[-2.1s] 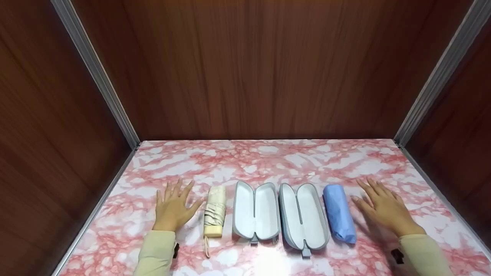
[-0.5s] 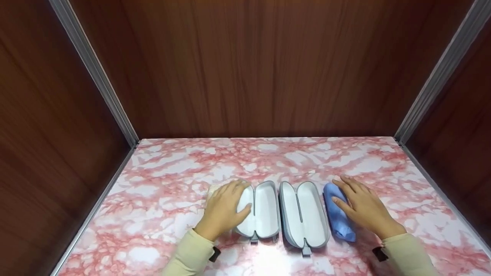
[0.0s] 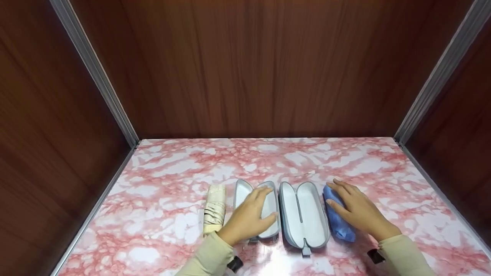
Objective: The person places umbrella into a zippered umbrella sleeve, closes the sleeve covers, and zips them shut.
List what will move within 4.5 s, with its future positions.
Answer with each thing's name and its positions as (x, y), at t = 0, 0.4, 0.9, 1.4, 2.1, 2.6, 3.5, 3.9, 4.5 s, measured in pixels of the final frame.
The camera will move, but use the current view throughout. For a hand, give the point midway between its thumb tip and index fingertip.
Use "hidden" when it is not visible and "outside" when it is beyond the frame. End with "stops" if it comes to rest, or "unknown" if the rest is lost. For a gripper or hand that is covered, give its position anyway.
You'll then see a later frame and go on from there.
left hand: (279, 197) (294, 199) (302, 199) (302, 201) (299, 199) (299, 196) (296, 196) stops
right hand: (331, 189) (327, 192) (325, 196) (322, 200) (326, 201) (326, 202) (324, 202) (326, 198) (341, 188)

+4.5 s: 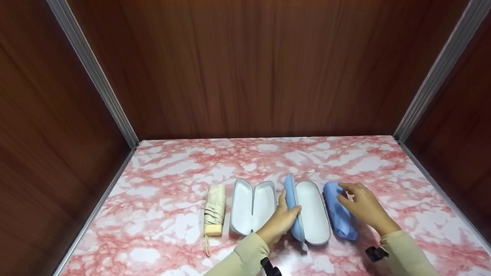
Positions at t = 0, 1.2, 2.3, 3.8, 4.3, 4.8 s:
folded blue umbrella: (339, 211) (340, 211) (337, 204) (314, 211) (314, 212) (317, 213)
right hand: (341, 187) (341, 194) (337, 186) (313, 191) (312, 192) (317, 193)

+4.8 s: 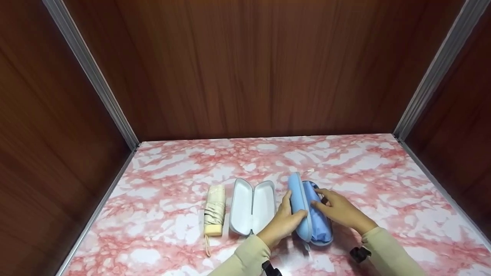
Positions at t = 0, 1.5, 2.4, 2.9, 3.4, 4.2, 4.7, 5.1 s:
left hand: (301, 197) (316, 208) (320, 208) (320, 209) (315, 197) (306, 180) unknown

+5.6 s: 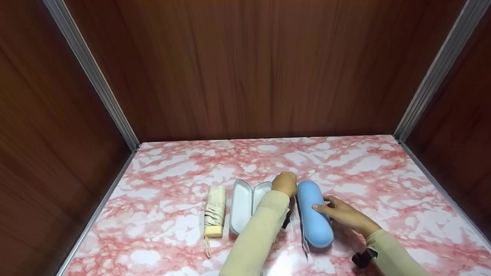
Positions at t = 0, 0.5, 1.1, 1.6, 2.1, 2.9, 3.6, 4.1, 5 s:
left hand: (297, 184) (296, 180) (295, 175) (296, 175) (297, 180) (293, 180) (298, 176) (299, 173) (301, 177)

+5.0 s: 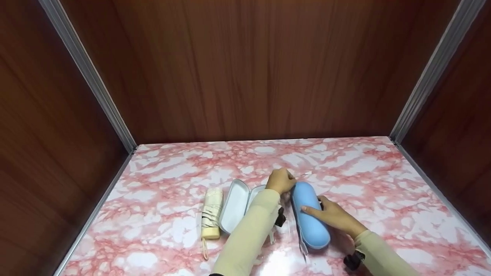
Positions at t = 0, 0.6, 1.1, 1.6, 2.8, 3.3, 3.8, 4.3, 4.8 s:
left hand: (298, 178) (300, 188) (307, 196) (309, 198) stops
right hand: (311, 200) (311, 200) (310, 201) (310, 201) (306, 178) (298, 177) (298, 177) (301, 177) (303, 177)

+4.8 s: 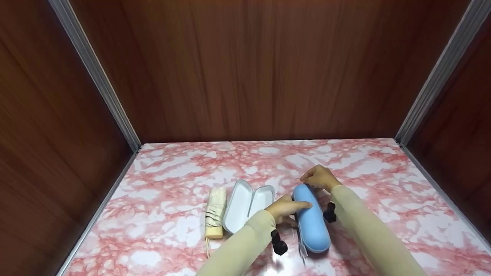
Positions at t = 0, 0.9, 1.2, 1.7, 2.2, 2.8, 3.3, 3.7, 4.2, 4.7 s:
right hand: (307, 178) (312, 183) (310, 184) (310, 183) (312, 184) (314, 187) (316, 189) (317, 189) (319, 189) (320, 193)

